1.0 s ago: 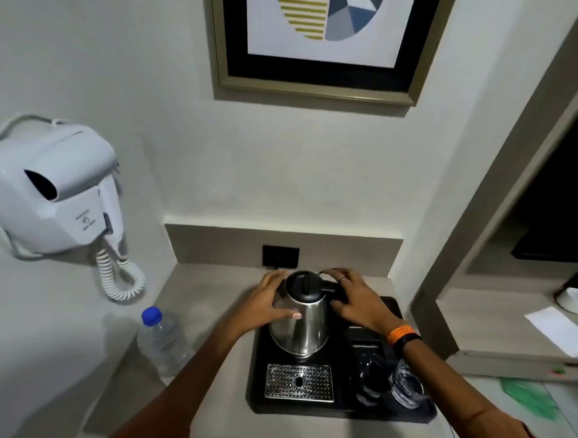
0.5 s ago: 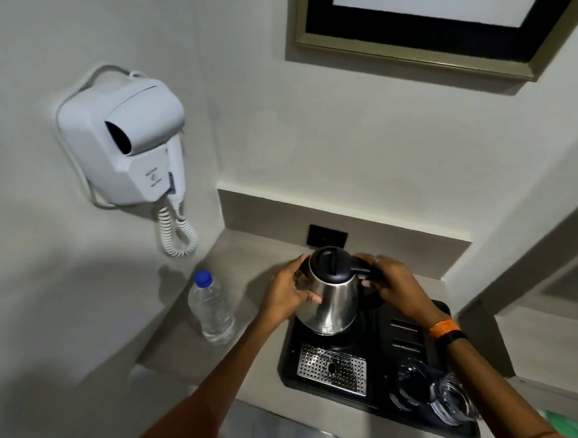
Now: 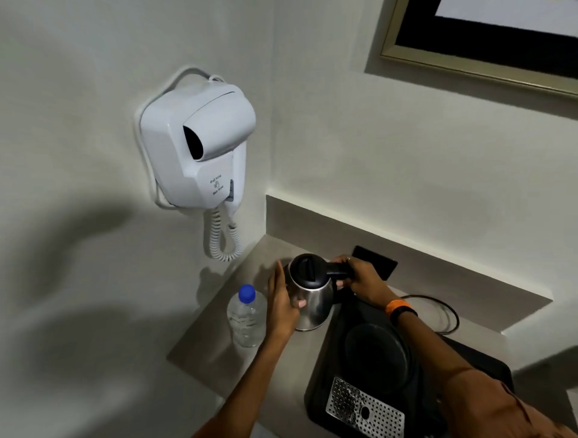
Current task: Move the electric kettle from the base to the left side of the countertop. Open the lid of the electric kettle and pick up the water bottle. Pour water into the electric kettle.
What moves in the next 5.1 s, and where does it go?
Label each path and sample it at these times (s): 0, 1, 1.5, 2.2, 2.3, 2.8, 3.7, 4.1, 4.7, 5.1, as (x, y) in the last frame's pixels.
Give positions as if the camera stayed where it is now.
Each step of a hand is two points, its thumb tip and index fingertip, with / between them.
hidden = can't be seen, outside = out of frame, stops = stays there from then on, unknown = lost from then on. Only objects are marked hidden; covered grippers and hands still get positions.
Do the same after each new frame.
clear plastic water bottle: (247, 319) (247, 319) (252, 321) (260, 324) (261, 325) (252, 317) (263, 296) (257, 285) (252, 284) (250, 283)
left hand: (304, 304)/(279, 262) (308, 298)/(274, 266) (271, 285)/(269, 267) (269, 283)/(271, 286) (271, 285)/(263, 285) (276, 320)/(244, 292) (283, 301)/(277, 269) (274, 298)/(274, 261) (263, 298)/(269, 262) (259, 296)/(265, 261)
right hand: (347, 286)/(336, 269) (311, 260)/(310, 252) (336, 252)/(326, 250) (336, 252)/(326, 249) (335, 251)/(325, 250) (335, 251)/(325, 251) (338, 253)/(329, 248) stops

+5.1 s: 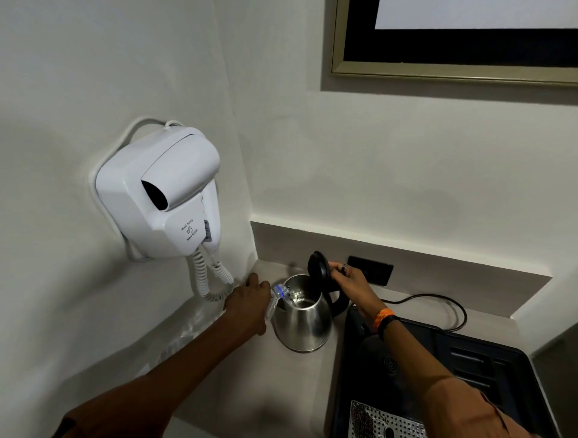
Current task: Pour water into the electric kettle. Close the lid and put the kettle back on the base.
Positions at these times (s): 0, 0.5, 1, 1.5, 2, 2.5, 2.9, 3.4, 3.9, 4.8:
steel electric kettle: (303, 313) (304, 314) (304, 314) (302, 313) (300, 316) (299, 316) (299, 316) (300, 315) (317, 314) (407, 353)
clear plastic water bottle: (247, 316) (250, 317) (259, 323) (254, 336) (243, 352) stops
blue bottle cap: hidden hidden hidden hidden hidden (208, 314) (240, 326) (231, 326) (241, 329) (241, 329)
left hand: (256, 330)/(258, 291) (262, 330)/(263, 290) (273, 328)/(272, 290) (272, 335)/(253, 304) (258, 350)/(229, 319) (217, 316)/(212, 302) (243, 328)/(244, 312) (224, 325)/(230, 299) (335, 323)/(282, 292) (410, 370)/(374, 298)
right hand: (328, 269)/(319, 266) (329, 270)/(320, 267) (330, 270)/(320, 267) (319, 272)/(310, 269) (302, 291)/(306, 275) (302, 291)/(306, 274) (302, 291)/(306, 273) (306, 288)/(308, 274) (351, 302)/(341, 285) (459, 359)/(457, 324)

